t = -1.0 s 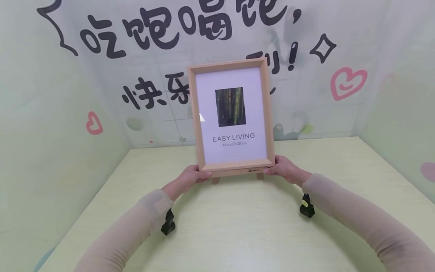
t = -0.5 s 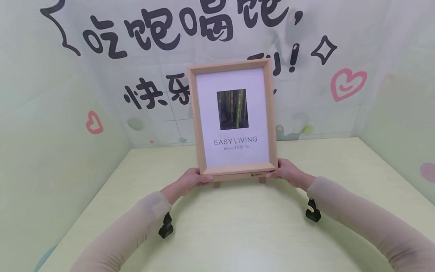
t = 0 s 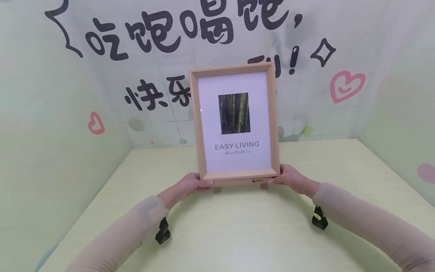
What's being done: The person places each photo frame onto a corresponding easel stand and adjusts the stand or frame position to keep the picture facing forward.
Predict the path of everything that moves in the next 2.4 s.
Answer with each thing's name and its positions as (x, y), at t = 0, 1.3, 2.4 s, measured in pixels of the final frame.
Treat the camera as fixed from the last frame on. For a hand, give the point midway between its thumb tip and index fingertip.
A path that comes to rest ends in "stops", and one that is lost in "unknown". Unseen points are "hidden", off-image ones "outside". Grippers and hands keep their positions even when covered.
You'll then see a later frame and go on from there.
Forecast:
small wooden easel stand: (240, 182) (241, 192) hidden
right hand: (262, 175) (265, 184) unknown

